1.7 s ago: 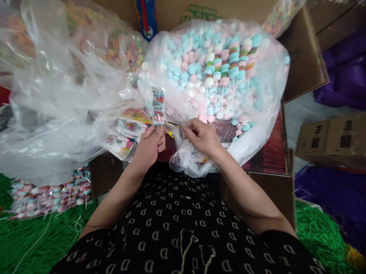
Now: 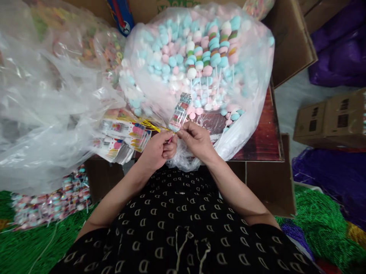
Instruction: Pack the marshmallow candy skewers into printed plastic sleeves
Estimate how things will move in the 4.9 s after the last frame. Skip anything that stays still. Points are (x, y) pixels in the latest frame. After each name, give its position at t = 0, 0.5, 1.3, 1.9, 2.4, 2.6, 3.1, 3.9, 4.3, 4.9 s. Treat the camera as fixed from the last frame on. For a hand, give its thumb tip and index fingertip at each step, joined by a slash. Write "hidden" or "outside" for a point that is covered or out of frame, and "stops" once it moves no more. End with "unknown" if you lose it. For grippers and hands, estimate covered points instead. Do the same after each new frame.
marshmallow skewer in printed sleeve: (180, 113) (192, 119) (186, 110) (183, 111) (184, 127) (183, 152) (214, 151) (258, 168) hidden hidden
gold twist tie: (174, 133) (184, 140) (179, 133) (180, 133) (185, 128) (188, 126) hidden hidden hidden hidden
left hand: (175, 133)/(173, 144) (185, 137)/(175, 152) (181, 129)/(175, 140) (184, 132)/(182, 117) (165, 114)/(193, 131) (167, 113)/(185, 129) (210, 153)/(216, 126) (152, 135)/(155, 133) (135, 126)/(131, 129) unknown
right hand: (176, 130)/(178, 133) (184, 139)/(181, 139) (181, 129)/(180, 136) (185, 135)/(183, 140) (195, 126)/(192, 132) (193, 129)/(189, 133) (219, 133)/(221, 139) (276, 168)/(281, 171) (278, 164)/(281, 168) (204, 145)/(195, 137)

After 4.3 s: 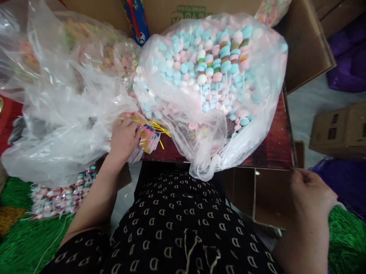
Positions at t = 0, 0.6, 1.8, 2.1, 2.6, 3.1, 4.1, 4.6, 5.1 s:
printed clear plastic sleeve: (137, 128) hidden hidden (169, 126) (205, 132) (206, 133) (185, 118) (170, 106) (181, 121)
white-tipped marshmallow skewer: (201, 68) (201, 68) (201, 68) (201, 68) (201, 68) (201, 68) (201, 68) (201, 68) (227, 114)
large plastic bag of pastel marshmallows: (212, 87) (212, 87) (206, 91) (204, 91) (209, 91) stops
right hand: (291, 174)/(295, 178) (213, 149)/(204, 141) (175, 140)/(175, 124) (164, 152)/(158, 148) (207, 132)/(204, 139) (216, 133)/(213, 141) (201, 95)/(200, 100) (211, 93)/(207, 100) (247, 124)/(242, 124)

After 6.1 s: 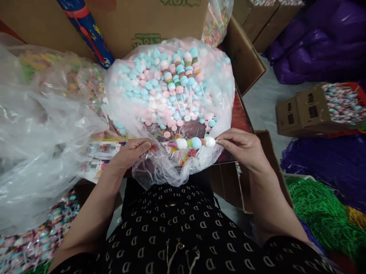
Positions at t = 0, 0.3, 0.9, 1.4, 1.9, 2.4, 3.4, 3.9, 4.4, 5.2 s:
printed clear plastic sleeve: (160, 145) (164, 146) (163, 146) (165, 146) (167, 144) (165, 142) (145, 99) (143, 95) (144, 103) (138, 116)
white-tipped marshmallow skewer: (196, 143) (196, 145) (189, 146) (189, 149) (188, 146) (188, 145) (178, 130) (177, 131) (174, 132) (170, 136)
left hand: (152, 143)/(156, 148) (158, 145)/(159, 147) (162, 143)/(165, 142) (168, 142)/(164, 142) (170, 136)/(164, 137) (168, 134)/(162, 136) (170, 109)/(179, 118) (179, 119)/(181, 121) (151, 107)/(161, 96) (163, 114)/(164, 116)
right hand: (215, 142)/(215, 142) (215, 142)/(218, 143) (209, 145)/(207, 146) (208, 146)/(209, 148) (207, 146)/(208, 147) (206, 146)/(204, 150) (192, 146)/(190, 146) (187, 146)/(183, 144) (186, 146)/(183, 145) (181, 148)/(177, 149)

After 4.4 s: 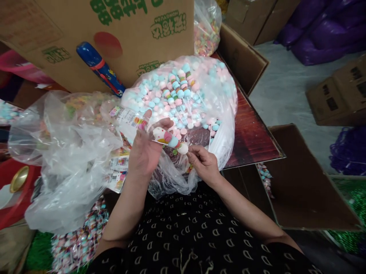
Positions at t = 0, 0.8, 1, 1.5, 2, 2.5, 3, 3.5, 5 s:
printed clear plastic sleeve: (139, 123) (139, 133) (139, 134) (141, 136) (147, 136) (150, 136) (144, 136) (141, 129) (137, 133)
white-tipped marshmallow skewer: (173, 142) (171, 146) (170, 147) (170, 147) (174, 148) (176, 147) (170, 151) (167, 145) (168, 145)
left hand: (142, 126)/(155, 114) (159, 128)/(163, 129) (161, 131)/(165, 135) (158, 129)/(162, 133) (163, 133)/(171, 139) (169, 139)/(176, 139) (157, 133)/(163, 137) (162, 134)/(166, 134) (130, 124)/(133, 128)
right hand: (187, 154)/(185, 152) (185, 156)/(182, 157) (182, 156)/(180, 158) (175, 159)/(173, 145) (172, 153)/(169, 143) (173, 151)/(170, 145) (172, 162)/(170, 145) (181, 157)/(175, 154) (180, 156)/(176, 154)

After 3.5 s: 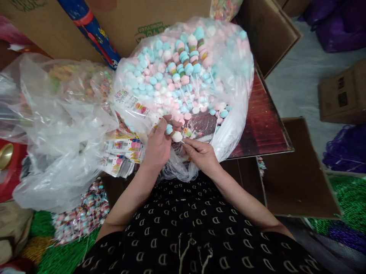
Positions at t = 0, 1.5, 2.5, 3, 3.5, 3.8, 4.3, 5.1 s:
printed clear plastic sleeve: (139, 108) (134, 113) (139, 117) (133, 110) (137, 107) (133, 118) (134, 122) (135, 113)
white-tipped marshmallow skewer: (169, 129) (169, 130) (168, 132) (166, 131) (165, 130) (164, 132) (165, 134) (158, 127)
left hand: (164, 116)/(169, 117) (125, 100)/(130, 106) (138, 106)/(146, 112) (149, 108)/(158, 118) (159, 119)/(165, 120) (137, 107)/(142, 106) (149, 112)/(152, 123) (161, 115)/(162, 119)
right hand: (183, 144)/(177, 141) (183, 143)/(178, 140) (182, 143)/(178, 142) (179, 142)/(174, 141) (179, 142)/(173, 141) (180, 144)/(174, 141) (178, 143)/(176, 146) (176, 141)/(171, 142)

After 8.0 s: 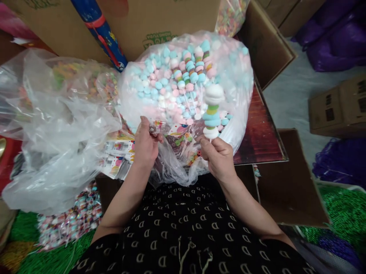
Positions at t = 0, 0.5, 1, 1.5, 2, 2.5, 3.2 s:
white-tipped marshmallow skewer: (212, 116) (226, 116) (205, 113) (196, 117) (204, 115) stops
right hand: (201, 139)/(195, 140) (197, 138)/(192, 132) (196, 135)/(190, 136) (188, 137)/(188, 134) stops

